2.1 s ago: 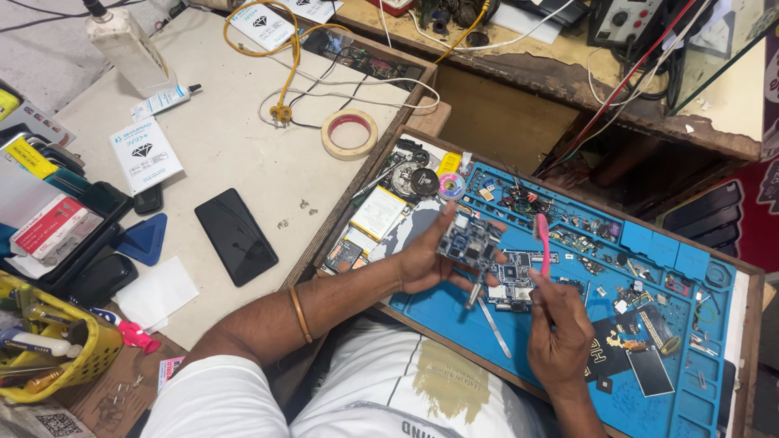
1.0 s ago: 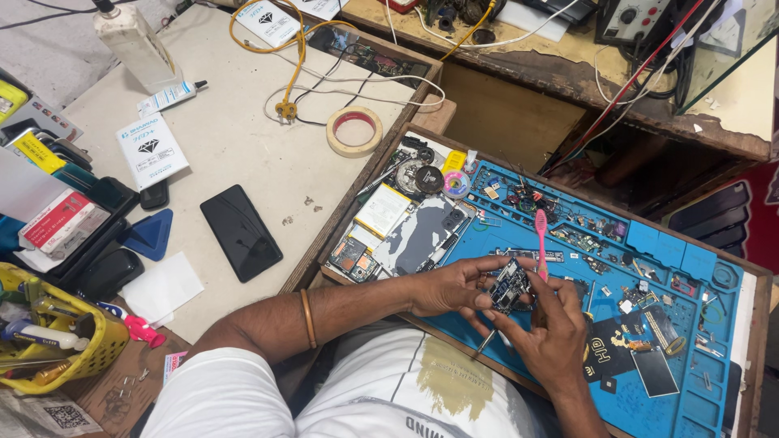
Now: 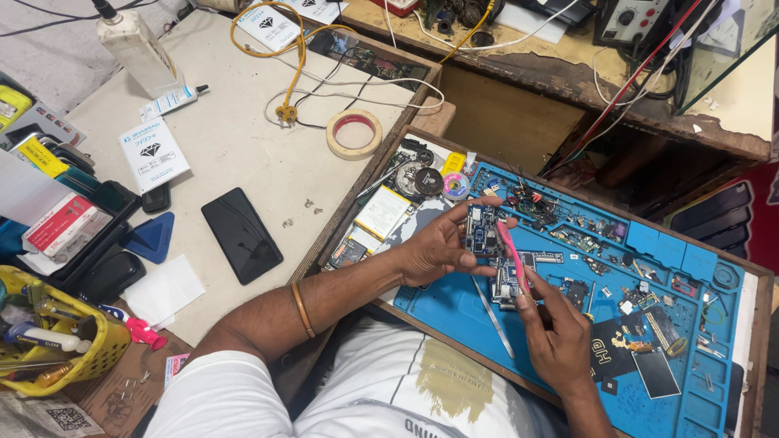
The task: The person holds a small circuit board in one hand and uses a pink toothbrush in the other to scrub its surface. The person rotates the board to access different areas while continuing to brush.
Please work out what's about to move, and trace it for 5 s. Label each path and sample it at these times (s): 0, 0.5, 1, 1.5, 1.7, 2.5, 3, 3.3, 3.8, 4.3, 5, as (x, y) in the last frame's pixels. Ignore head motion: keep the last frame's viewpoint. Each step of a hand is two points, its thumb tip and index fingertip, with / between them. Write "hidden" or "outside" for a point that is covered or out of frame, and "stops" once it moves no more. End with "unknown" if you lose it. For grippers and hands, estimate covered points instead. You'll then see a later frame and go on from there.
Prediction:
small blue circuit board: (483, 231) (474, 218) (482, 234) (486, 241) (474, 224) (477, 227) (472, 218) (477, 231) (473, 225) (475, 226) (479, 239)
pink toothbrush: (516, 263) (502, 266) (508, 260) (510, 261) (501, 266) (506, 261) (502, 266) (510, 262) (500, 269) (507, 261) (509, 261)
left hand: (473, 261)/(498, 200) (471, 249)/(482, 190) (479, 264)/(496, 202) (477, 265)/(498, 210) (462, 242)/(486, 199) (446, 209)/(501, 216) (447, 213)/(486, 200) (456, 225)/(493, 207) (477, 255)/(483, 192) (477, 265)/(483, 199) (481, 278)/(490, 208)
right hand: (522, 300)/(529, 269) (514, 305)/(517, 274) (516, 301)/(521, 270) (516, 302)/(521, 270) (508, 307)/(513, 274) (515, 299)/(521, 269) (514, 304)/(517, 273) (519, 302)/(523, 271) (511, 309)/(515, 276) (517, 302)/(521, 272) (517, 305)/(522, 271)

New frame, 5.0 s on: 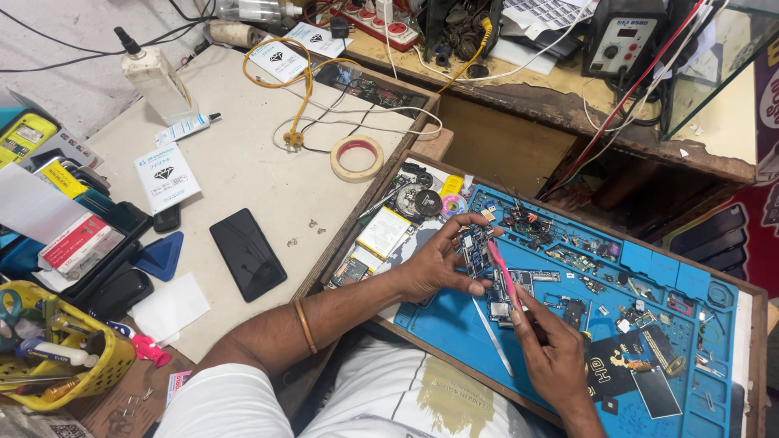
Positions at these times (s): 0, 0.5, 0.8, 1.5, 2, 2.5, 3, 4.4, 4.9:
small blue circuit board: (477, 253) (470, 238) (472, 243) (477, 241) (475, 233) (474, 231) (483, 257) stops
left hand: (479, 291)/(487, 223) (469, 264)/(479, 210) (452, 239)/(492, 232) (468, 252)/(486, 221) (471, 256)/(484, 208) (462, 238)/(482, 209) (479, 278)/(496, 224) (468, 248)/(499, 240) (467, 257)/(497, 238)

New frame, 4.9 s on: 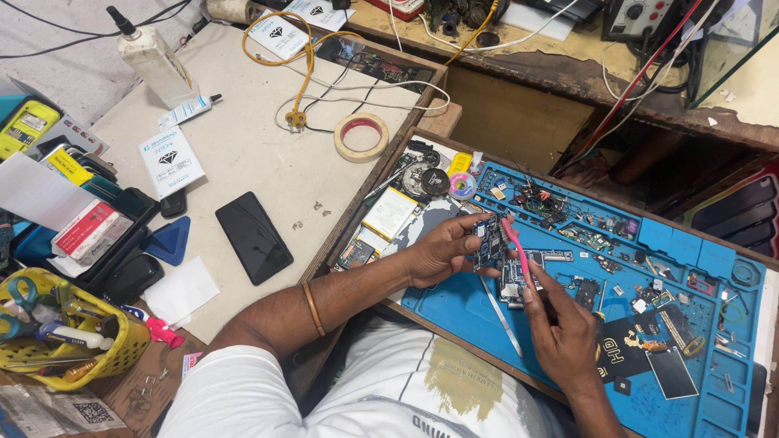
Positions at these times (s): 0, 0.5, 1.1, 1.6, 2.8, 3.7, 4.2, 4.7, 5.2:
small blue circuit board: (489, 243) (489, 235) (489, 234) (480, 212) (491, 231) (478, 213) (472, 204) (462, 192) (479, 211)
pink toothbrush: (521, 255) (509, 259) (509, 258) (507, 261) (507, 263) (510, 261) (498, 268) (513, 264) (501, 267)
left hand: (477, 240)/(509, 220) (478, 242)/(501, 206) (482, 249)/(498, 200) (457, 219)/(484, 179) (479, 246)/(496, 195) (465, 220)/(480, 179) (449, 211)/(475, 176) (434, 187)/(471, 171) (454, 206)/(496, 200)
right hand: (527, 295)/(534, 261) (519, 303)/(524, 269) (517, 301)/(522, 268) (516, 302)/(520, 269) (514, 306)/(518, 273) (519, 302)/(524, 267) (510, 306)/(511, 274) (525, 302)/(530, 271) (512, 307)/(516, 274)

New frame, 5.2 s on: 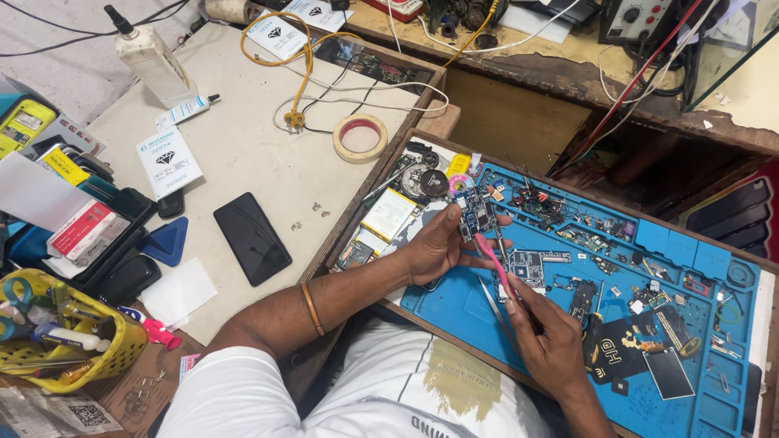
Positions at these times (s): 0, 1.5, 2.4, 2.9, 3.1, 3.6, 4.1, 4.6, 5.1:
small blue circuit board: (477, 212) (479, 215) (471, 203) (475, 211) (480, 219) (486, 229) (472, 212) (469, 212) (471, 221)
pink toothbrush: (499, 268) (499, 265) (491, 270) (514, 259) (517, 257) (505, 265) (511, 263) stops
left hand: (452, 206)/(494, 200) (447, 205)/(502, 204) (434, 190)/(494, 191) (440, 194)/(505, 201) (451, 206)/(513, 211) (457, 212)/(514, 219) (440, 194)/(505, 207) (437, 192)/(501, 209) (458, 220)/(499, 203)
right hand: (510, 308)/(514, 275) (508, 306)/(514, 274) (502, 310)/(506, 278) (521, 301)/(528, 269) (522, 300)/(530, 268) (511, 304)/(518, 274) (518, 302)/(524, 272) stops

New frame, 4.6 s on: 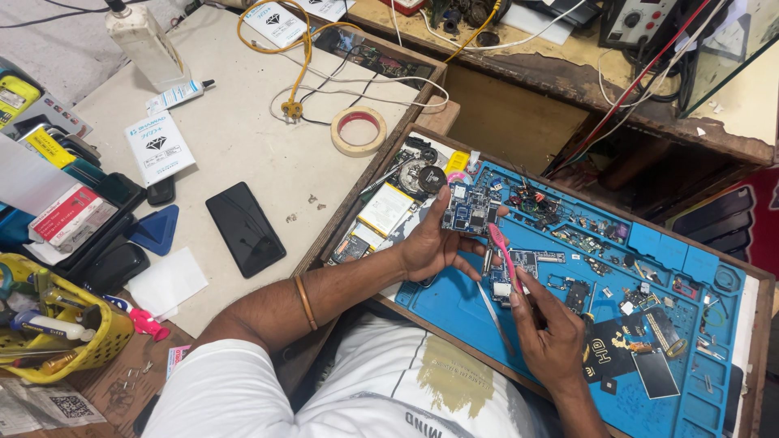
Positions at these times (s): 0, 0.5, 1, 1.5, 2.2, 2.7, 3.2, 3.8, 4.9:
small blue circuit board: (471, 209) (473, 218) (474, 219) (480, 224) (481, 217) (480, 210) (481, 222) (498, 241) (510, 237)
pink toothbrush: (508, 259) (509, 259) (507, 261) (515, 257) (504, 262) (511, 261) (526, 256) (532, 252) (567, 249)
left hand: (440, 187)/(502, 207) (460, 216)/(500, 201) (474, 246)/(496, 190) (475, 250)/(506, 196) (457, 198)/(515, 222) (456, 193)/(510, 214) (460, 196)/(512, 225) (479, 235)/(520, 233) (482, 220)/(501, 230)
right hand: (514, 300)/(523, 269) (516, 300)/(524, 271) (517, 303)/(523, 273) (521, 300)/(528, 269) (511, 302)/(516, 271) (518, 299)/(525, 269) (528, 295)/(538, 267) (525, 293)/(516, 292) (532, 289)/(546, 282)

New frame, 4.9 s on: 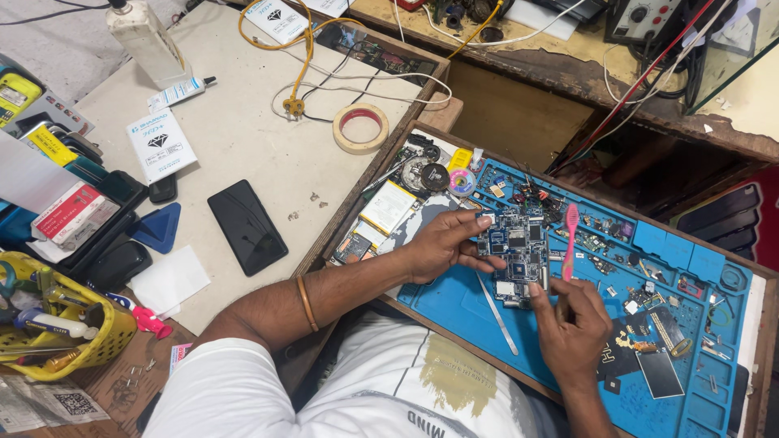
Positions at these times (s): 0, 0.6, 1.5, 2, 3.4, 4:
small blue circuit board: (512, 236) (522, 236) (523, 236) (524, 237) (521, 243) (521, 272)
pink toothbrush: (570, 248) (584, 244) (567, 250) (556, 269) (559, 252) (580, 246)
left hand: (484, 219)/(503, 228) (481, 218)/(512, 229) (487, 226)/(501, 240) (492, 233)/(514, 203) (494, 243)/(500, 234) (494, 253)/(495, 262)
right hand: (534, 288)/(548, 281) (557, 279)/(565, 271) (545, 285)/(551, 283) (546, 288)/(539, 296) (544, 287)/(539, 291) (565, 285)/(555, 281)

